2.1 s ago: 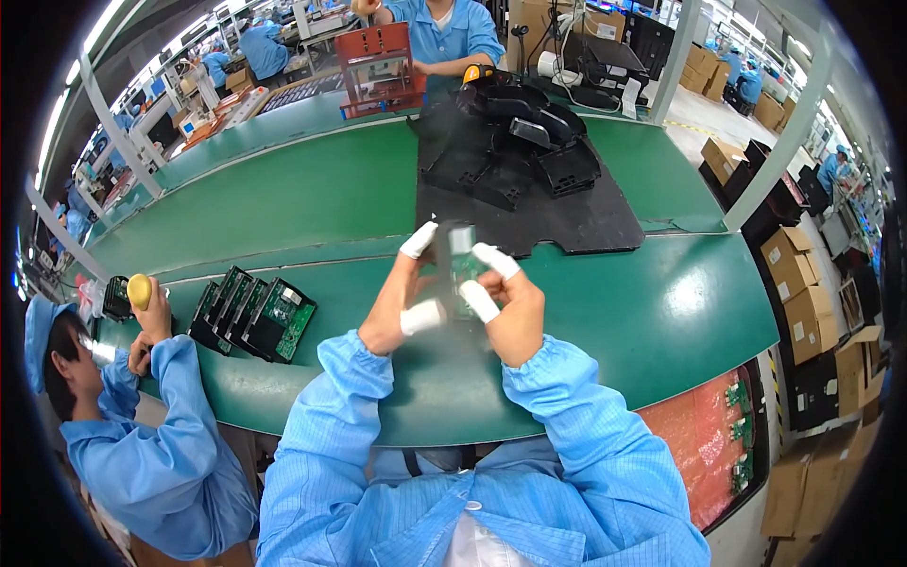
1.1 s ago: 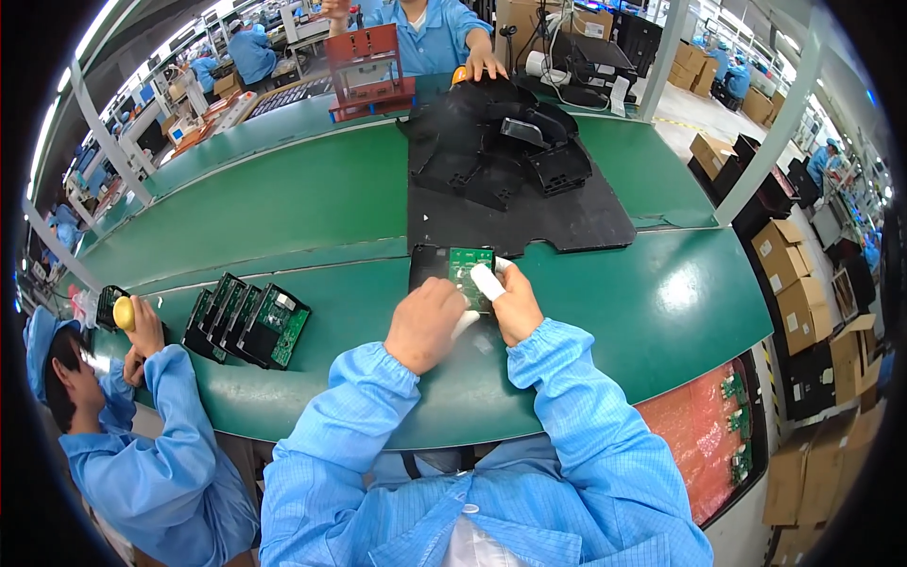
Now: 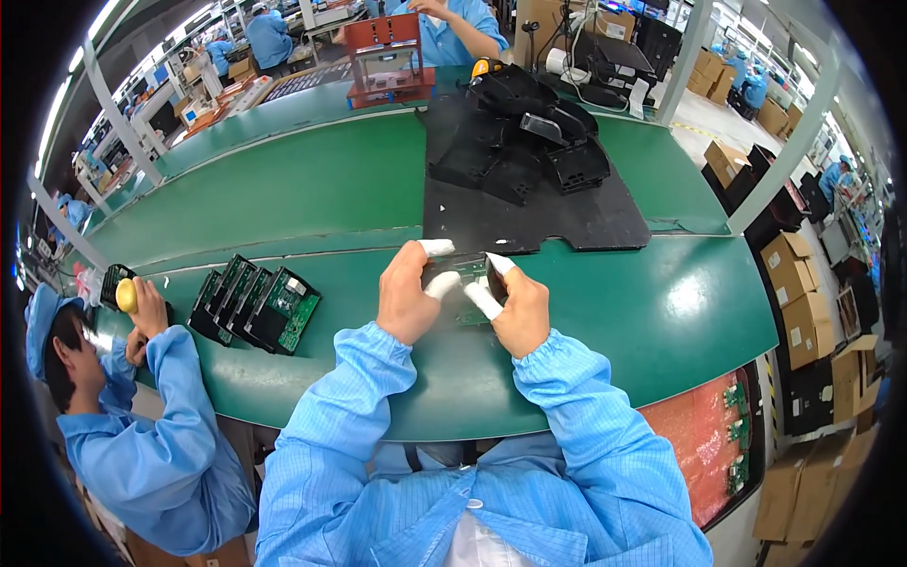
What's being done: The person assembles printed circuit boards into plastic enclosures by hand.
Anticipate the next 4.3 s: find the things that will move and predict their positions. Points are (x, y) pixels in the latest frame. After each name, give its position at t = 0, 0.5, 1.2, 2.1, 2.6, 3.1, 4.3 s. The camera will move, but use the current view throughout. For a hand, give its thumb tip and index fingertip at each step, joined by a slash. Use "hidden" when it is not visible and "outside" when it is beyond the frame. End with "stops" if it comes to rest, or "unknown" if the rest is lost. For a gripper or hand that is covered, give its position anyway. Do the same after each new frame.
black plastic enclosure: (451, 288) (434, 258) (350, 311) (266, 300) stops
green circuit board: (469, 289) (435, 237) (360, 297) (281, 302) stops
black plastic enclosure: (462, 162) (462, 162) (462, 162) (497, 220) (478, 206) (462, 277) (387, 252)
green circuit board: hidden hidden hidden (748, 396) (726, 398) (770, 391) (439, 236)
left hand: (449, 275)/(441, 243) (411, 245)/(402, 231) (336, 292)/(322, 276) (475, 202)/(476, 196) (458, 184)/(446, 171) (473, 316)/(480, 239) (422, 302)/(381, 203)
right hand: (472, 286)/(488, 249) (465, 288)/(473, 266) (517, 306)/(506, 282) (714, 400)/(726, 392) (732, 390)/(726, 388) (791, 390)/(786, 387) (448, 235)/(448, 223)

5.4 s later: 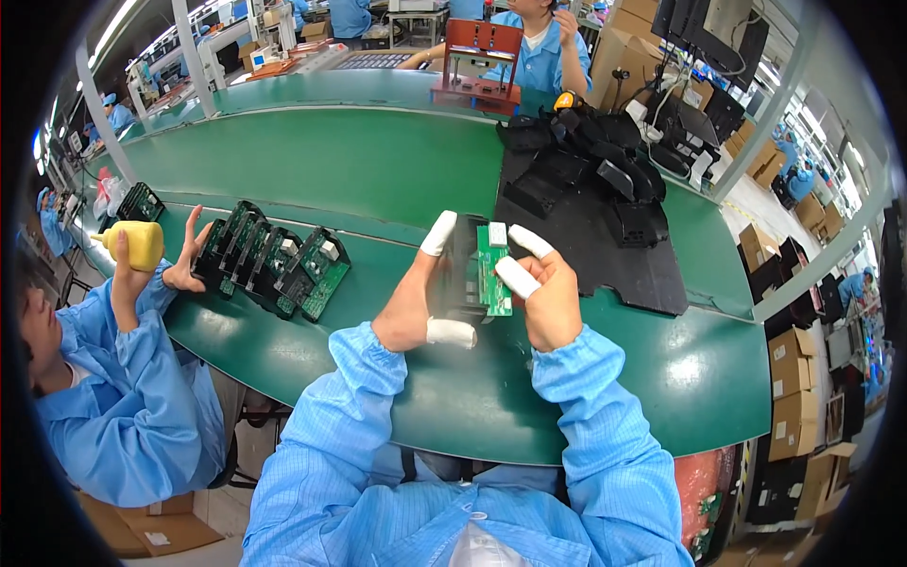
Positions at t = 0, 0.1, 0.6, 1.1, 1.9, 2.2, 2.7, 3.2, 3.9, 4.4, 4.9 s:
black plastic enclosure: (465, 269) (463, 271) (454, 268) (463, 235) (450, 262) (445, 276) (452, 290) (424, 259) (424, 285) (289, 274) (289, 274)
green circuit board: (495, 269) (494, 269) (478, 265) (479, 251) (482, 267) (478, 280) (466, 291) (426, 236) (434, 272) (302, 282) (302, 282)
black plastic enclosure: (533, 190) (533, 190) (533, 190) (533, 190) (533, 190) (533, 190) (533, 190) (533, 190) (533, 190) (533, 190) (471, 174)
left hand: (476, 341)/(450, 214) (477, 347)/(449, 217) (473, 342)/(442, 213) (434, 259)/(409, 213) (476, 310)/(472, 296) (479, 320)/(474, 308) (446, 279)/(433, 252) (401, 246)/(394, 240) (401, 269)/(389, 252) (483, 206)/(458, 173) (454, 159)/(454, 148)
right hand: (496, 265)/(509, 235) (502, 262)/(511, 235) (484, 261)/(498, 236) (467, 281)/(486, 233) (488, 262)/(487, 254) (481, 275)/(482, 259) (469, 286)/(482, 257) (446, 300)/(461, 272) (511, 305)/(529, 268) (532, 371)/(531, 353) (693, 507)/(704, 505)

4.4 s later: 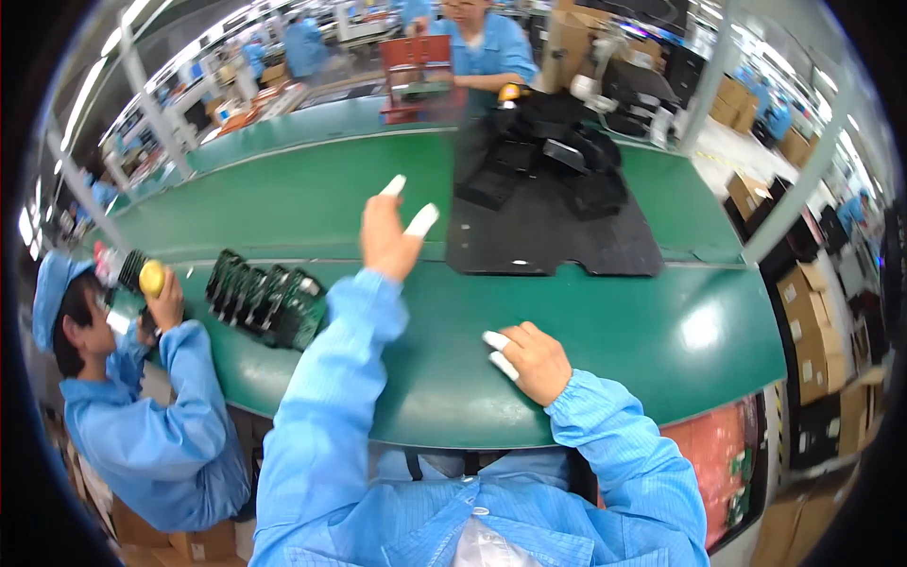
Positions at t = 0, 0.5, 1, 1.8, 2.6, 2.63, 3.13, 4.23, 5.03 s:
black plastic enclosure: (486, 189) (433, 186) (588, 271) (468, 247) (336, 209) (336, 207) (350, 206) (365, 169) (373, 206)
green circuit board: hidden (746, 461) (758, 427) (775, 339) (387, 196) (386, 195) (386, 196) (394, 172) (405, 210)
left hand: (424, 213)/(397, 189) (412, 176)/(411, 165) (550, 306)/(566, 243) (468, 272)/(469, 202) (336, 243)/(348, 163) (337, 242)/(348, 162) (371, 261)/(349, 157) (358, 205)/(340, 163) (400, 249)/(397, 240)
right hand: (500, 356)/(492, 339) (727, 469)/(737, 465) (747, 449)/(753, 442) (783, 360)/(795, 343) (398, 227)/(413, 174) (398, 227)/(413, 174) (399, 221)/(416, 175) (417, 199)/(438, 159) (428, 202)/(425, 198)

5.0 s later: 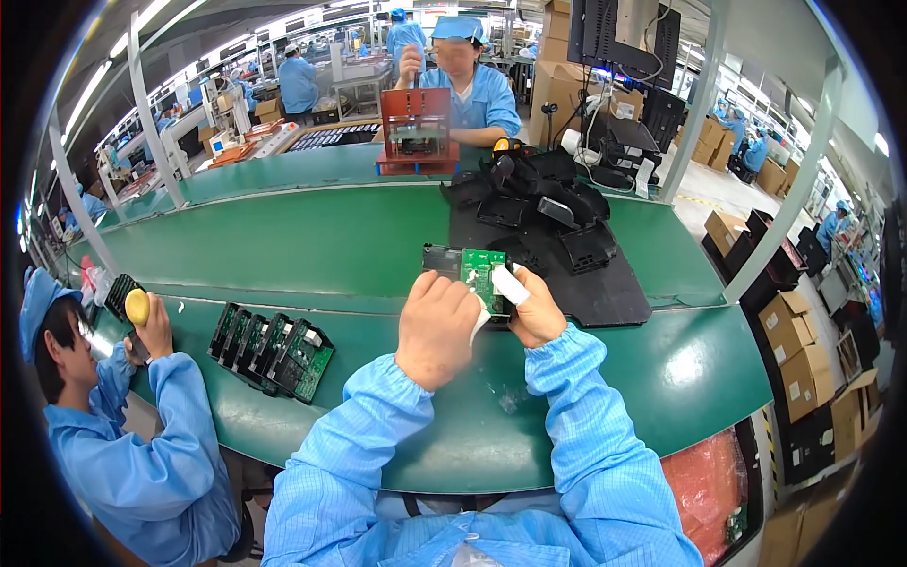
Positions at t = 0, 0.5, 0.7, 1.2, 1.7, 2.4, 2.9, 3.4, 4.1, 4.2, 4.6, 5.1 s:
black plastic enclosure: (451, 274) (455, 275) (458, 279) (454, 296) (429, 274) (387, 368) (346, 350) stops
green circuit board: (483, 279) (488, 281) (489, 284) (469, 299) (429, 252) (397, 356) (359, 357) stops
black plastic enclosure: hidden hidden hidden (520, 266) (520, 266) (520, 266) (574, 286) (607, 298) (617, 311) (616, 314) (596, 319) (505, 298)
green circuit board: hidden hidden hidden hidden hidden hidden (741, 512) (741, 512) (748, 504) (760, 497) (708, 327) (528, 278)
left hand: (473, 316)/(473, 308) (481, 320)/(480, 313) (470, 293)/(468, 269) (447, 285)/(441, 258) (406, 260)/(407, 249) (371, 349)/(363, 333) (541, 287)/(538, 256) (588, 285)/(589, 277) (584, 331)/(585, 275) (581, 331)/(587, 274) (569, 328)/(559, 263) (502, 345)/(485, 239)
right hand: (497, 271)/(487, 265) (494, 275)/(490, 263) (487, 281)/(495, 260) (468, 299)/(480, 262) (455, 303)/(459, 273) (544, 371)/(544, 352) (544, 395)/(545, 391) (730, 475)/(739, 472) (747, 506)/(750, 509) (759, 493)/(761, 496) (705, 340)/(704, 334) (528, 280)/(528, 272)

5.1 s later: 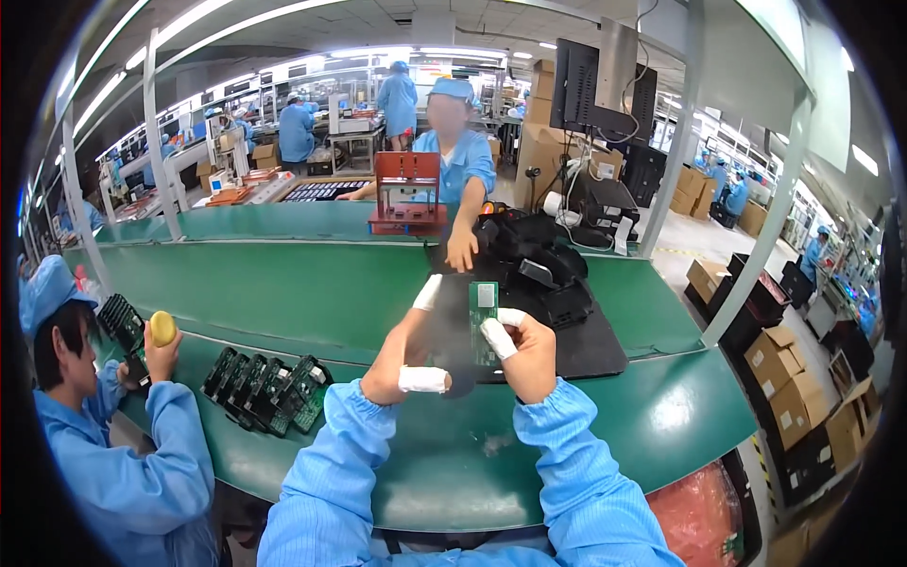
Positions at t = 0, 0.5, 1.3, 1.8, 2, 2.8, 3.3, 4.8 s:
black plastic enclosure: (448, 335) (481, 311) (467, 293) (469, 275) (475, 293) (453, 308) (448, 327) (446, 341)
green circuit board: (485, 323) (501, 317) (492, 312) (488, 289) (496, 301) (476, 312) (454, 326) (451, 338)
left hand: (451, 384)/(442, 285) (471, 381)/(456, 270) (458, 321)/(429, 269) (442, 313)/(408, 262) (450, 314)/(433, 272) (469, 340)/(473, 323) (443, 323)/(433, 303) (442, 334)/(433, 319)
right hand: (485, 325)/(485, 317) (507, 311)/(498, 306) (469, 342)/(473, 320) (489, 322)/(503, 282) (507, 306)/(509, 291) (487, 321)/(493, 299) (467, 337)/(478, 312) (465, 344)/(471, 320)

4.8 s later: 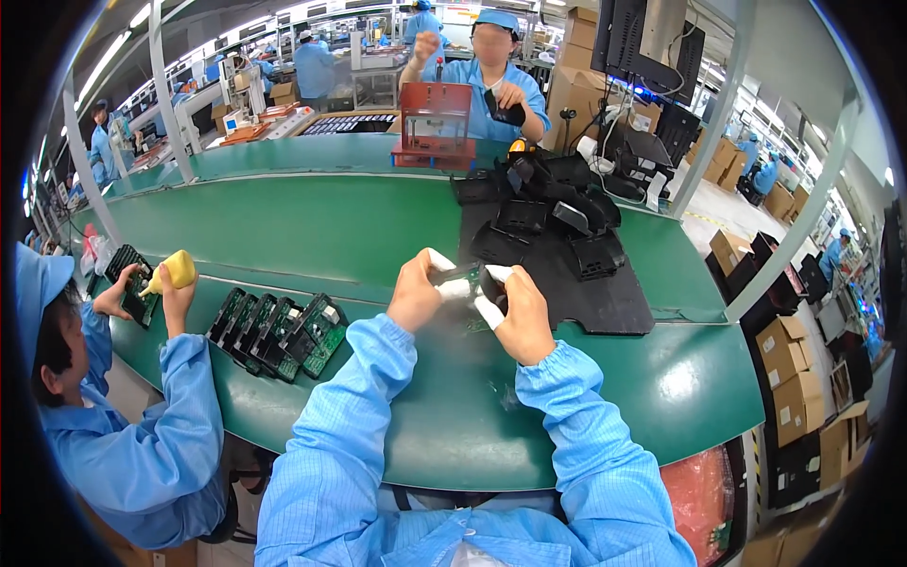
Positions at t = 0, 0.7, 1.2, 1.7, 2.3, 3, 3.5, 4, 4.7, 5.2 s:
black plastic enclosure: (465, 295) (460, 310) (477, 300) (488, 298) (488, 283) (485, 301) (476, 292) (508, 279) (480, 300) (460, 292)
green circuit board: (469, 289) (468, 303) (487, 298) (497, 295) hidden hidden hidden hidden (491, 296) (491, 295)
left hand: (459, 283)/(450, 265) (467, 285)/(453, 273) (478, 283)/(462, 265) (489, 281)/(473, 260) (446, 254)/(470, 250) (477, 285)/(476, 275) (458, 272)/(469, 256) (470, 283)/(485, 244) (477, 284)/(481, 263) (499, 332)/(486, 326)
right hand: (485, 298)/(493, 271) (479, 292)/(487, 270) (502, 290)/(505, 259) (508, 291)/(517, 264) (508, 284)/(536, 245) (497, 282)/(515, 257) (502, 281)/(509, 257) (556, 257)/(539, 243) (492, 286)/(493, 259) (505, 283)/(496, 270)

